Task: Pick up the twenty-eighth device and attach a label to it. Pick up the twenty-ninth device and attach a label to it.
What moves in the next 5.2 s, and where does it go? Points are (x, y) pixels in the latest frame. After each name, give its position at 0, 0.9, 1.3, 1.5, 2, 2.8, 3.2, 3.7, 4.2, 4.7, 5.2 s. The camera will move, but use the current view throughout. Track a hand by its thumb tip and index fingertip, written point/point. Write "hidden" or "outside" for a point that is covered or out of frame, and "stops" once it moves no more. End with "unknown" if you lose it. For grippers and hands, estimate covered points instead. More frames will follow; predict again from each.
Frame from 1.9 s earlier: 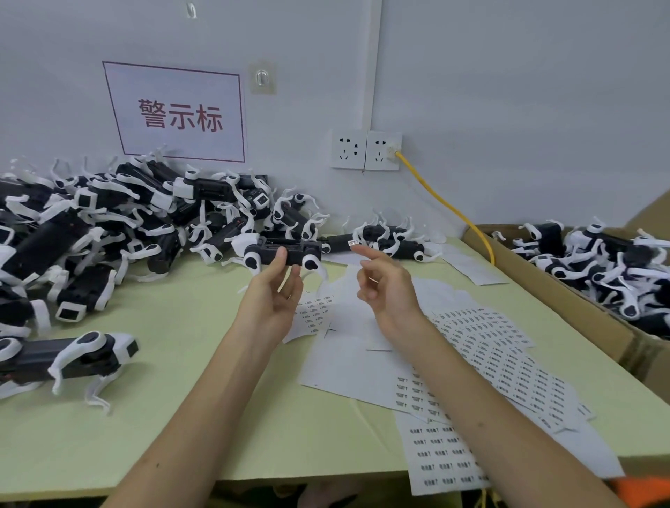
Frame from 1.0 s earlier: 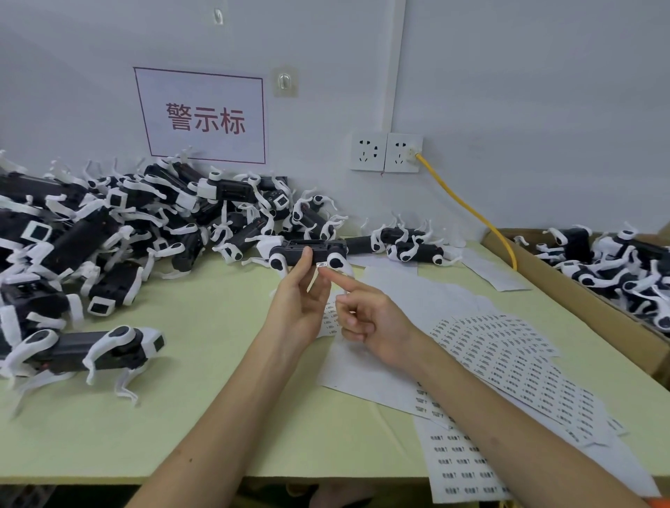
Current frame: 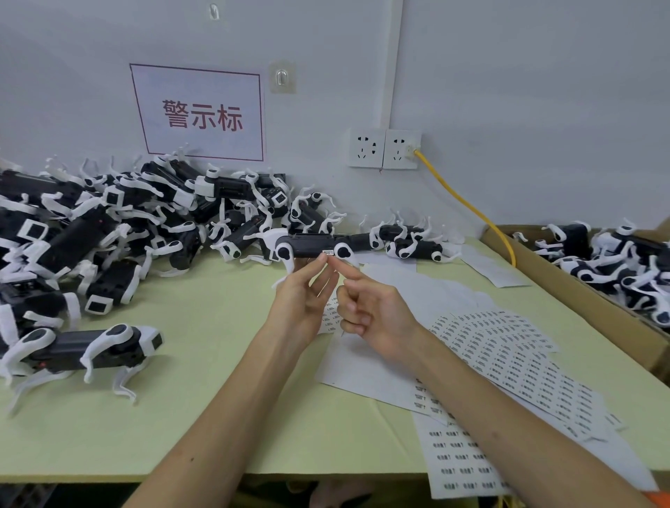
black and white robot dog toy: (310, 245) (310, 249) (307, 252) (306, 254) (292, 255) (324, 245) (335, 244) (329, 247) (572, 186) hidden hidden
left hand: (331, 258)/(326, 258) (329, 255)/(327, 257) (328, 262)/(323, 262) (324, 263)/(318, 266) (311, 261)/(311, 263) (319, 256)/(341, 263) (342, 256)/(347, 245) (340, 258)/(320, 254) (335, 285)/(343, 278) (322, 282)/(329, 269) (202, 310)/(151, 280)
right hand: (340, 287)/(320, 258) (342, 283)/(320, 260) (342, 284)/(320, 265) (340, 286)/(316, 266) (348, 281)/(327, 274) (359, 259)/(351, 255) (359, 260)/(339, 251) (348, 262)/(340, 254) (535, 235)/(505, 228) (420, 258)/(408, 259) (399, 266)/(390, 269)

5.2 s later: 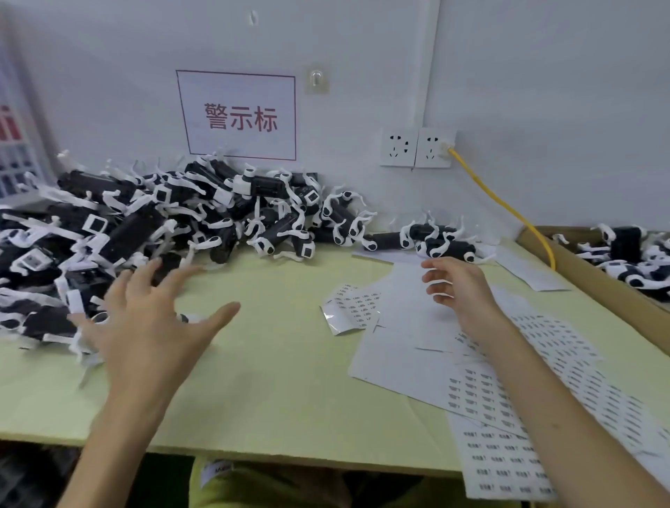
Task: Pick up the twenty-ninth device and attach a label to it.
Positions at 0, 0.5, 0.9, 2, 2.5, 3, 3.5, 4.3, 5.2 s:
black and white robot dog toy: (136, 327) (209, 304) (323, 291) (373, 239) (381, 260) (384, 259) (376, 262) (383, 265) (395, 275)
left hand: (243, 301)/(197, 271) (250, 310)/(232, 291) (351, 309)/(341, 285) (372, 237)/(374, 239) (349, 240)/(389, 250) (385, 261)/(392, 261) (368, 252)/(386, 262) (380, 259)/(391, 266) (391, 276)/(400, 271)
right hand: (431, 265)/(422, 268) (427, 267)/(418, 270) (424, 268)/(414, 273) (412, 263)/(401, 261) (394, 264)/(385, 260) (384, 277)/(395, 274) (387, 272)/(386, 264) (390, 264)/(392, 271) (398, 256)/(414, 283)

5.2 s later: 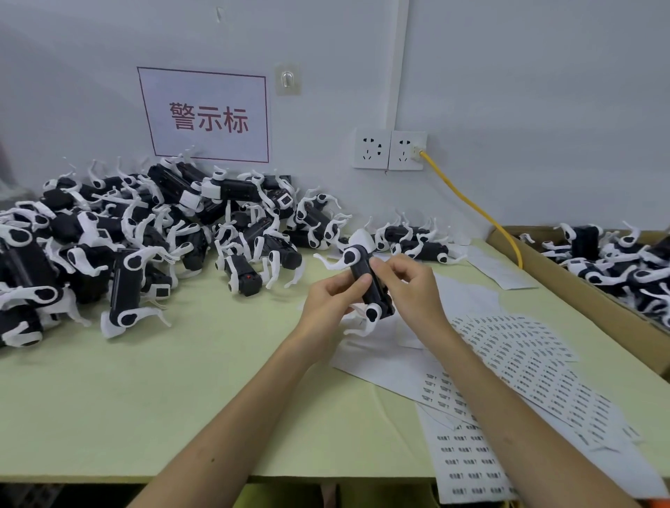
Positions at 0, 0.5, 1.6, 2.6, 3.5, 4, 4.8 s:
black and white robot dog toy: (368, 281) (377, 285) (355, 272) (319, 263) (322, 254) (317, 248) (318, 249)
small label sheet: (339, 307) (339, 307) (339, 307) (339, 307) (347, 287) (343, 279) (342, 282)
left hand: (365, 280)/(374, 275) (366, 274)/(381, 286) (353, 265)/(368, 273) (310, 250)/(331, 267) (316, 244)/(340, 251) stops
right hand: (372, 261)/(388, 287) (375, 259)/(394, 276) (353, 273)/(364, 275) (356, 315)/(356, 305) (361, 306)/(364, 280) (357, 302)/(352, 281) (351, 290)/(356, 284)

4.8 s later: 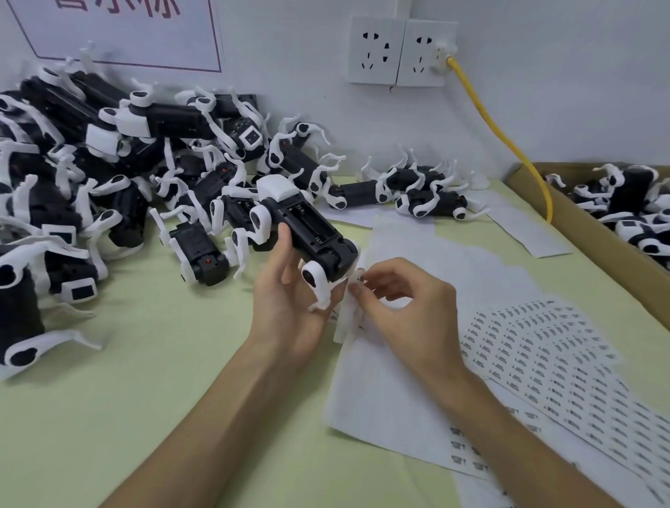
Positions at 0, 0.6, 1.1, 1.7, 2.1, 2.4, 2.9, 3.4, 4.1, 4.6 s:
black and white robot dog toy: (306, 233) (308, 238) (317, 245) (309, 244) (304, 238) (286, 207) (293, 221) (297, 222) (301, 220) (351, 246)
small white label: hidden hidden hidden hidden (382, 264) (377, 256) (371, 273) (364, 278) (362, 273) (352, 266)
small label sheet: (349, 304) (345, 311) (355, 311) (347, 314) (348, 317) (347, 335) stops
left hand: (295, 225)/(330, 235) (290, 223)/(333, 242) (309, 233)/(345, 247) (295, 228)/(339, 247) (292, 224)/(330, 238) (271, 196)/(319, 206) (280, 206)/(334, 208) (285, 203)/(338, 211) (290, 205)/(337, 208) (343, 238)/(375, 257)
right hand: (354, 287)/(363, 281) (353, 284)/(357, 277) (366, 288)/(362, 290) (358, 288)/(353, 291) (388, 264)/(381, 268) (383, 254)/(385, 254) (368, 268)/(374, 263) (365, 271)/(370, 268) (387, 253)/(374, 277) (367, 281)/(366, 292)

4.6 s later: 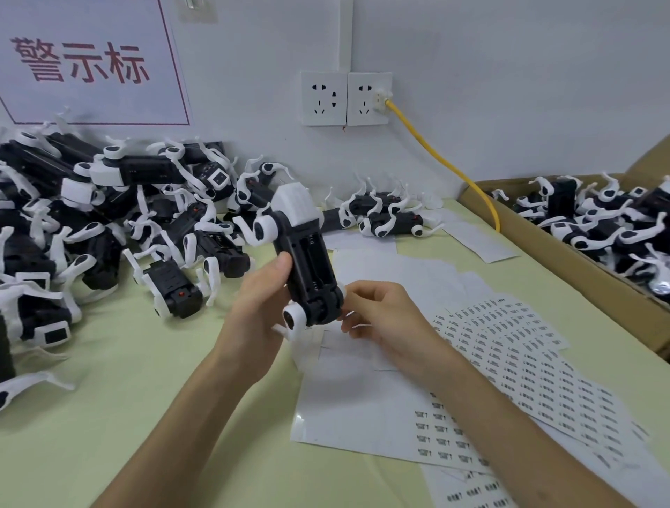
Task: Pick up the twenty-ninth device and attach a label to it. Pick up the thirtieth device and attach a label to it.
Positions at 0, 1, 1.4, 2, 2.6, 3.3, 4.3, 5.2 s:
black and white robot dog toy: (306, 262) (273, 252) (277, 253) (279, 252) (276, 254) (272, 255) (277, 251) hidden
black and white robot dog toy: (221, 252) (221, 252) (221, 252) (221, 252) (221, 252) (221, 252) (221, 252) (198, 264)
small white label: (310, 280) (289, 269) (298, 262) (301, 260) (300, 260) (297, 261) hidden hidden
left hand: (297, 255)/(329, 270) (277, 253)/(285, 259) (282, 253)/(295, 259) (300, 258)/(304, 258) (297, 263)/(297, 265) (292, 261)/(286, 270) (294, 259)/(302, 270) (238, 280)/(209, 251)
right hand: (330, 296)/(330, 306) (318, 308)/(284, 278) (322, 303)/(290, 270) (325, 299)/(293, 269) (324, 299)/(292, 270) (330, 293)/(289, 272) (313, 292)/(326, 243) (513, 224)/(480, 214)

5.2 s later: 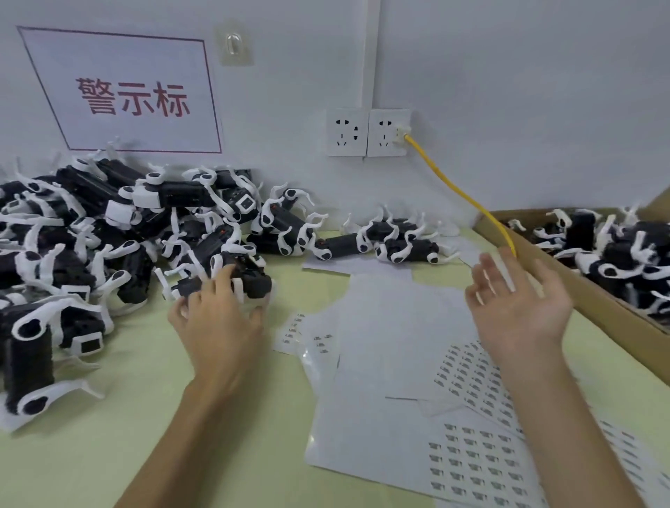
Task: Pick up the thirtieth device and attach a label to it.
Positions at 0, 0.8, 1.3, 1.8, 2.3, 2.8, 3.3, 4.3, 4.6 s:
black and white robot dog toy: (224, 284) (365, 281) (360, 280) (352, 304) (380, 318) (333, 288) (256, 276) (293, 282) (290, 281)
left hand: (260, 301)/(234, 272) (379, 349)/(381, 288) (352, 295)/(374, 303) (349, 292)/(371, 292) (374, 321)/(376, 328) (318, 274)/(353, 280) (236, 256)/(263, 273) (274, 258)/(318, 283) (269, 260)/(313, 282)
right hand: (529, 258)/(496, 247) (365, 298)/(367, 272) (374, 301)/(369, 285) (356, 310)/(353, 278) (375, 289)/(372, 301) (371, 298)/(359, 277) (318, 355)/(316, 308) (331, 338)/(330, 335) (325, 343)/(329, 343)

